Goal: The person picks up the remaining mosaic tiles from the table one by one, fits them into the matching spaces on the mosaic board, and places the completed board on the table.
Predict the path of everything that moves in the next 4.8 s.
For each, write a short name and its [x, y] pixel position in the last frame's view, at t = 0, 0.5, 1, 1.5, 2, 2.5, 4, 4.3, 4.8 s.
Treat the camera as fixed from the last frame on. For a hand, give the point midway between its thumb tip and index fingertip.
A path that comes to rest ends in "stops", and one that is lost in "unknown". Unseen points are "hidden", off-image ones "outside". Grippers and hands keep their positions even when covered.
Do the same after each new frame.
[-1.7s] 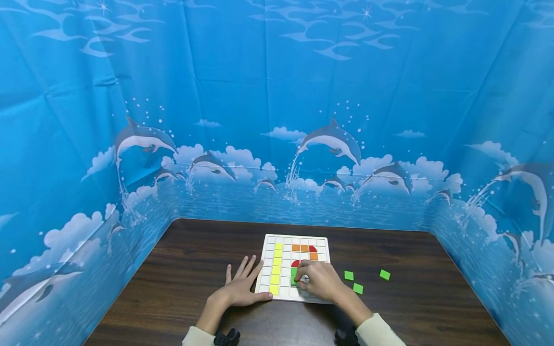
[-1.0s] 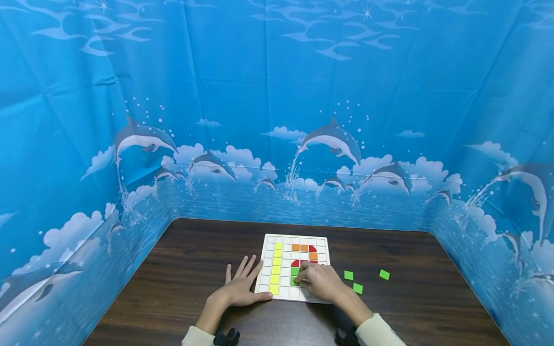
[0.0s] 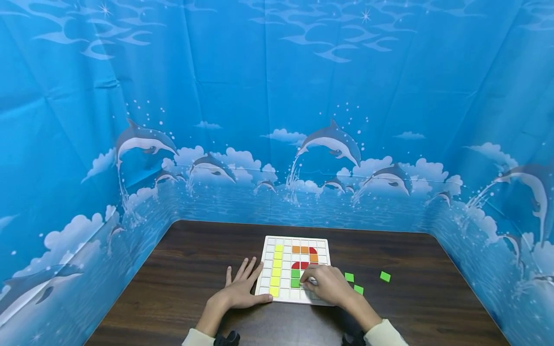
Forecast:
green square tile: [350, 277] [350, 277] [350, 277] [350, 277] [349, 277] [349, 278] [339, 278] [335, 279] [327, 282]
right hand: [296, 284] [312, 277] [332, 273] [344, 278] [345, 283] [344, 282] [335, 284] [331, 284] [323, 286]

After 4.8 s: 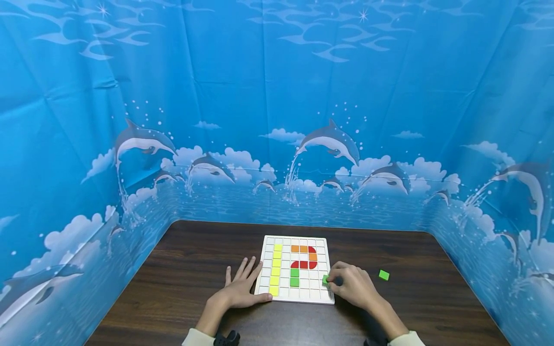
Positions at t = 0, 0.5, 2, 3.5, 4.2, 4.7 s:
green square tile: [326, 281] [313, 283] [294, 292] stops
right hand: [323, 285] [310, 287] [289, 296] [333, 283] [350, 294] [352, 295]

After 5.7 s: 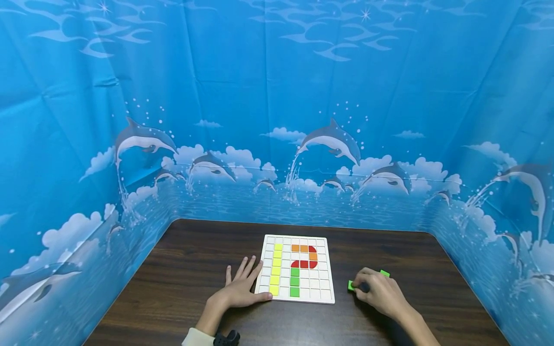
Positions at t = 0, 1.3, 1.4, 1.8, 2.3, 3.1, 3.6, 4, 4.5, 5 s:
green square tile: [352, 285] [318, 284] [315, 284] [307, 289] stops
right hand: [349, 292] [313, 287] [311, 287] [302, 294] [300, 299] [301, 298] [314, 287] [330, 280] [354, 274] [373, 275]

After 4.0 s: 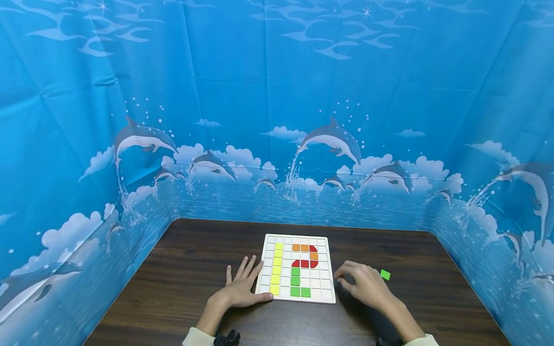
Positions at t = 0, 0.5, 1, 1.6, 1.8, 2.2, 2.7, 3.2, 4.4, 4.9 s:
green square tile: [385, 275] [385, 275] [385, 275] [384, 275] [384, 275] [384, 275] [379, 274] [371, 272] [337, 279] [318, 288]
right hand: [330, 280] [354, 274] [374, 274] [378, 280] [378, 280] [378, 280] [374, 279] [366, 277] [330, 284] [313, 292]

